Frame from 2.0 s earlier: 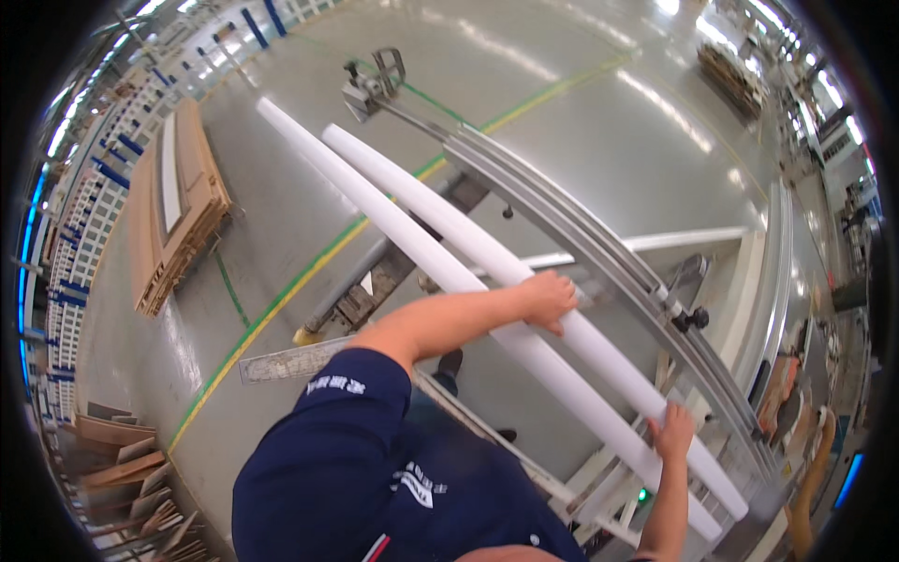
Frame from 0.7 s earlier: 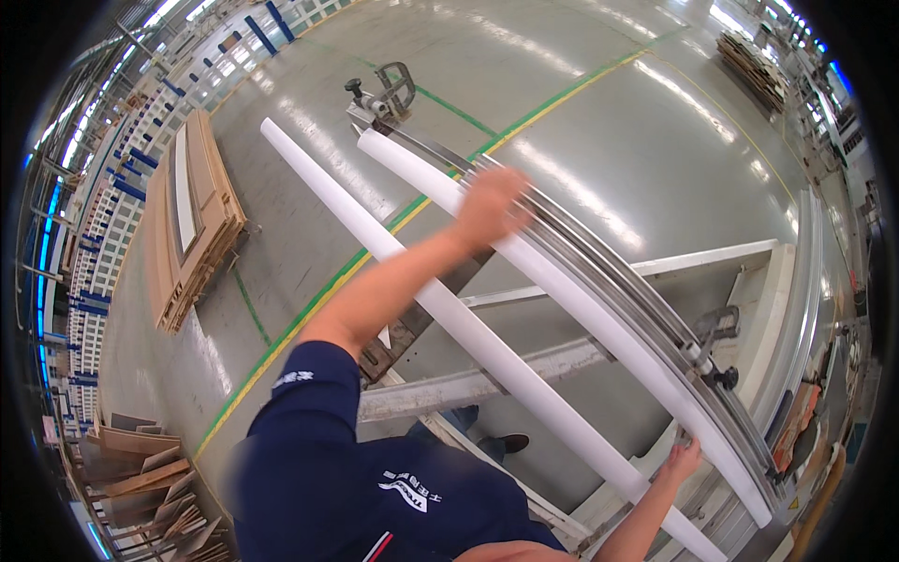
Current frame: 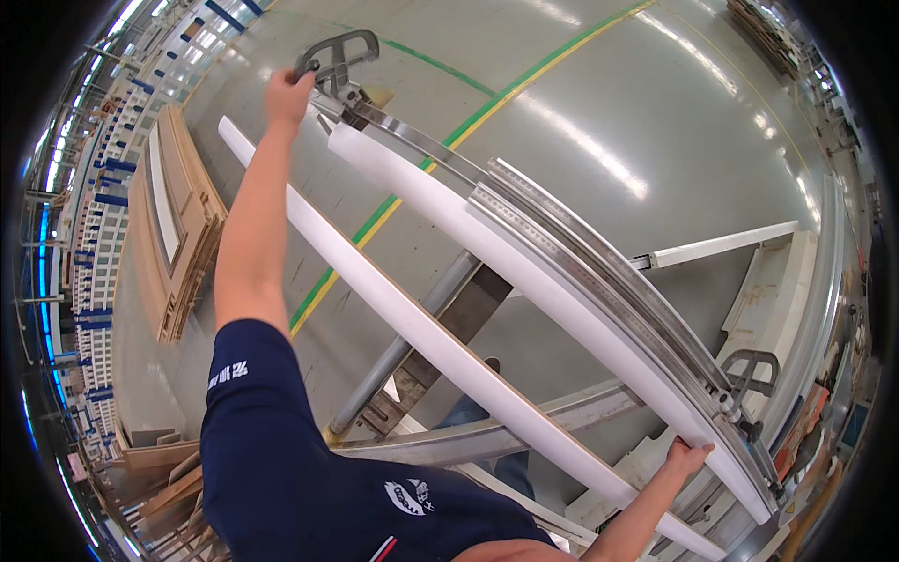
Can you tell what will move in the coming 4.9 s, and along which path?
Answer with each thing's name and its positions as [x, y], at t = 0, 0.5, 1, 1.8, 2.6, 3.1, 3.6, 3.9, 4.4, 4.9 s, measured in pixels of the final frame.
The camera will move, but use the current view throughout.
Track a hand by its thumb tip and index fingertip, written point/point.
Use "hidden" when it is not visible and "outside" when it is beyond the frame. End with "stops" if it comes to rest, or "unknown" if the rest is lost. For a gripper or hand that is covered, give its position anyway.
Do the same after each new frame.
long white board strip: [562, 299] [560, 286] [573, 292] [695, 338] [645, 344] stops
long white board strip: [435, 341] [435, 341] [435, 341] [435, 341] [640, 449] [585, 450] stops
gray metal flip stop: [337, 59] [302, 106] [309, 103] hidden [338, 126] stops
sliding saw table with fence: hidden hidden hidden outside outside outside [689, 561] outside outside outside
left hand: [311, 75]/[301, 78] [313, 143]/[310, 145] [317, 138]/[313, 138] [579, 341]/[586, 298] [625, 513]/[653, 496] [599, 508]/[586, 488] [597, 507]/[583, 488] [599, 516]/[589, 501] [660, 460]/[659, 442] [707, 379]/[724, 361]
right hand: [715, 443]/[708, 427] [719, 439]/[713, 424] [712, 434]/[707, 416] outside outside [708, 550]/[707, 549] [721, 551]/[719, 550] [717, 550]/[715, 548] [730, 531]/[730, 529] [747, 401]/[751, 397]

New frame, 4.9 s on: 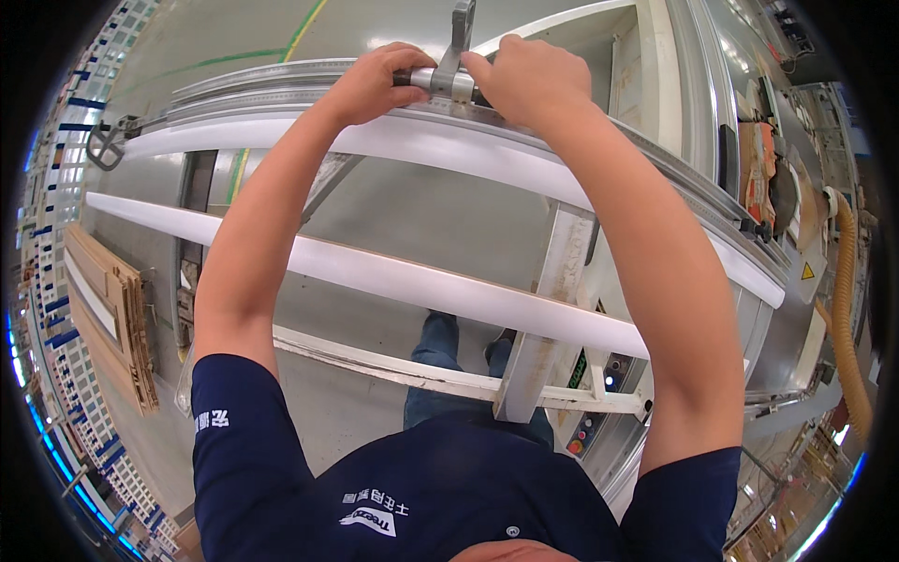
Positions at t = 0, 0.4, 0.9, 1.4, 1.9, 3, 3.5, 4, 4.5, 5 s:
long white board strip: [442, 145] [442, 145] [442, 145] [442, 145] [442, 145] [498, 151] [530, 149] [573, 176] [627, 213] [667, 224]
gray metal flip stop: [457, 45] [452, 50] [451, 49] [459, 41] [450, 25] [470, 35] stops
left hand: [423, 95]/[432, 66] [426, 92]/[430, 68] [421, 90]/[430, 62] [422, 98]/[429, 70] [401, 92]/[409, 66] [278, 144]/[289, 104] [291, 145]/[312, 102] [369, 167]/[394, 134] [497, 214]/[519, 167] [593, 194]/[611, 157]
right hand: [486, 71]/[515, 74] [483, 80]/[499, 66] [470, 87]/[509, 66] [508, 86]/[491, 68] [458, 88]/[481, 79] [602, 171]/[580, 186] [632, 190]/[606, 198] [652, 224]/[625, 225] [684, 242]/[664, 228] [697, 235]/[677, 221]

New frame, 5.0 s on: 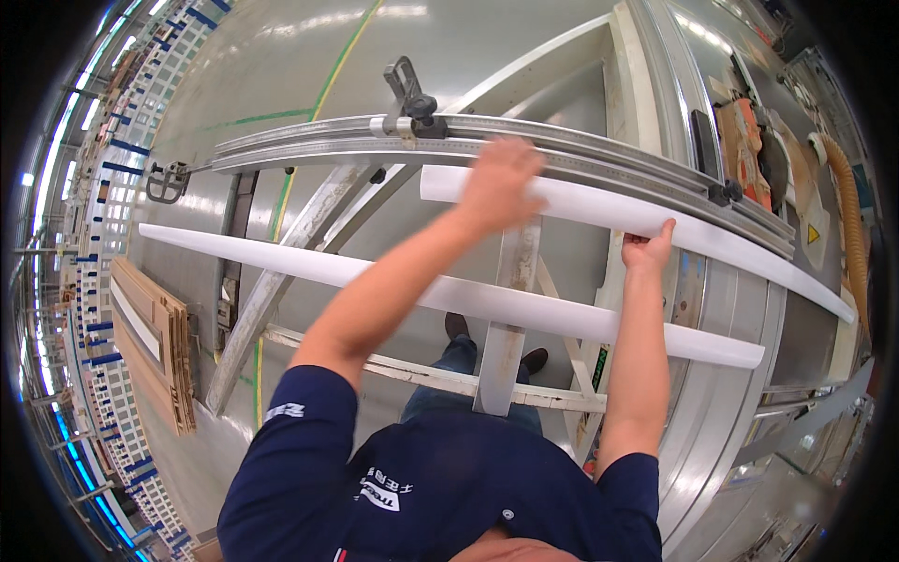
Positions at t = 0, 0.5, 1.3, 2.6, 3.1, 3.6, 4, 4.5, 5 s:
long white board strip: [660, 225] [659, 221] [717, 238] [689, 228] [684, 225] [715, 223] [745, 241] [721, 229] [709, 218]
gray metal flip stop: [403, 84] [372, 112] [381, 149] stops
left hand: [532, 191]/[536, 154] [379, 138]/[365, 128] [504, 240]/[500, 193] [648, 216]/[658, 168] [653, 226]/[656, 171] [645, 219]/[648, 154] [636, 211]/[641, 151] stops
right hand: [673, 219]/[653, 212] [669, 214]/[650, 209] [598, 199]/[588, 210] [687, 403]/[687, 406] [687, 404]/[688, 407] [680, 397]/[681, 399] stops

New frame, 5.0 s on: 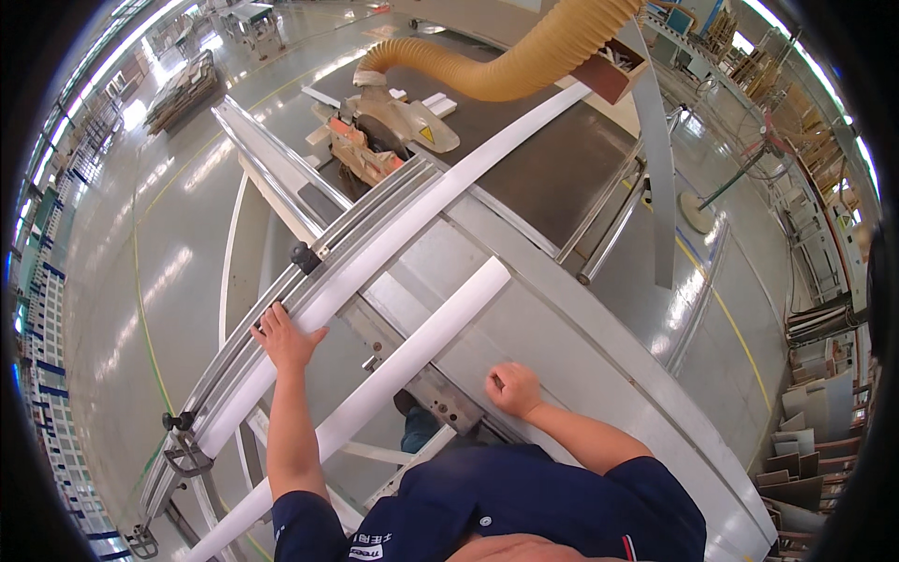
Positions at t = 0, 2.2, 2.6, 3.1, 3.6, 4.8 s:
long white board strip: [351, 274] [341, 288] [339, 286] [314, 314] [300, 340] [300, 340]
short white board strip: hidden [535, 128] [569, 162] [596, 245] [385, 360] [343, 341]
sliding saw table with fence: [492, 358] [486, 378] [487, 371] [513, 354] [507, 359] [507, 359]
left hand: [320, 333]/[277, 304] [306, 344]/[265, 314] [307, 341]/[267, 311] [318, 334]/[275, 306] [296, 462]/[296, 439] [230, 465]/[229, 460]
right hand: [492, 379]/[496, 380] [529, 153]/[507, 139] [555, 180]/[577, 166] [586, 255]/[587, 262] [350, 387]/[355, 388] [359, 328]/[366, 333]

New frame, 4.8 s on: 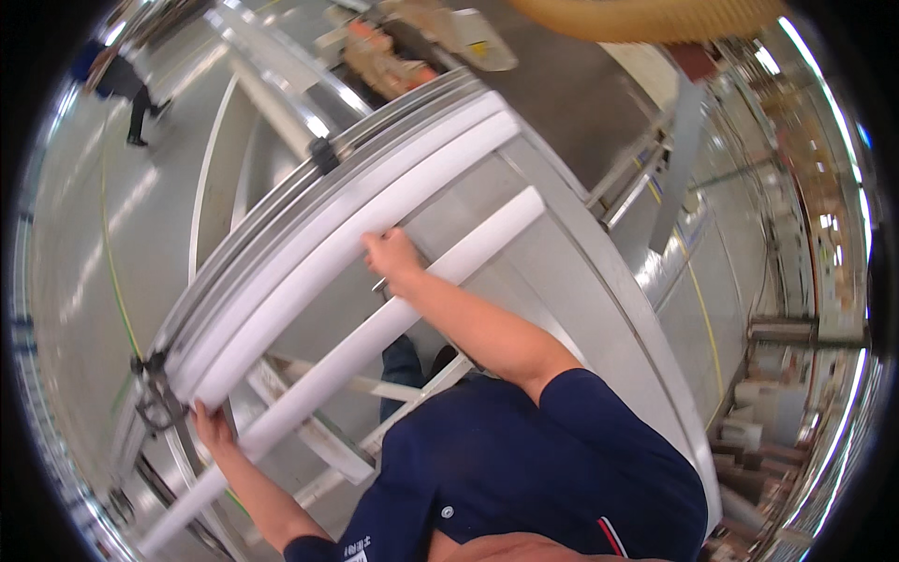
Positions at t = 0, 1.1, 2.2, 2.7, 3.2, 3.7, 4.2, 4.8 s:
long white board strip: [309, 239] [309, 239] [312, 226] [323, 230] [487, 303] [630, 453] [642, 449] [646, 444]
short white board strip: [337, 253] [280, 320] [332, 226] [351, 241] [546, 346] [670, 493] [668, 454] [668, 446]
left hand: [196, 399]/[194, 392] [281, 327]/[263, 294] [263, 314]/[233, 278] [260, 318]/[247, 278] [313, 424]/[283, 362] [472, 456]/[479, 401] [601, 435]/[611, 402] [613, 428]/[636, 398]
right hand: [365, 238]/[369, 245] [345, 244]/[340, 259] [304, 230]/[314, 259] [318, 221]/[307, 224] [442, 298]/[416, 288] [606, 427]/[589, 412] [639, 454]/[647, 454] [635, 445]/[664, 423]

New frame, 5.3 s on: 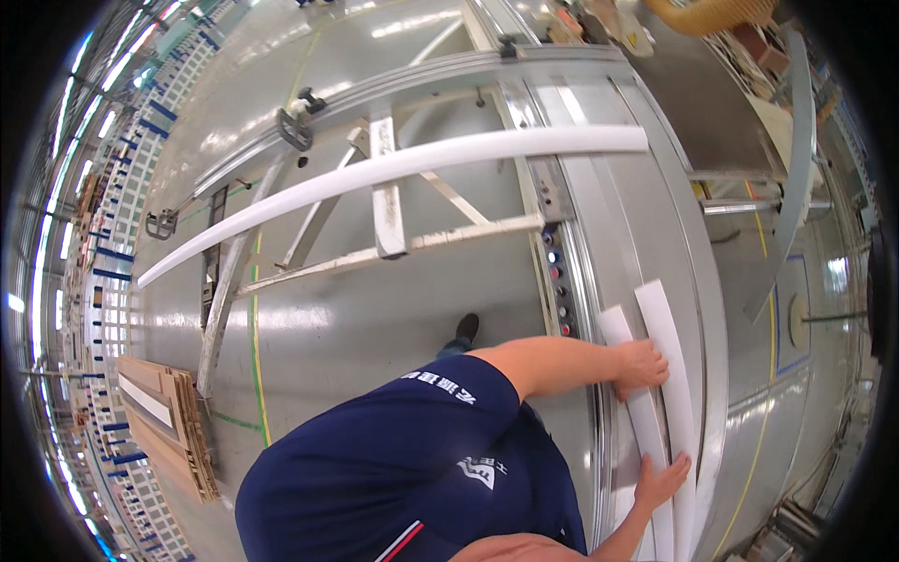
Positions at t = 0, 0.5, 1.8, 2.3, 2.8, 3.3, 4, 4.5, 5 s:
long white board strip: [645, 421] [633, 397] [588, 409] [588, 409] [588, 409] [588, 409] [588, 409] hidden hidden
long white board strip: [379, 169] [379, 169] [277, 99] [318, 108] [366, 123] [417, 141] [436, 156] [462, 160] [486, 126]
short white board strip: [678, 400] [641, 387] [641, 387] [641, 387] [641, 387] [641, 387] [641, 387] hidden hidden
left hand: [618, 401]/[658, 371] [475, 252]/[458, 228] [106, 249]/[115, 221] unknown
right hand: [648, 458]/[685, 452] [646, 416]/[666, 415] [391, 57]/[376, 21] unknown

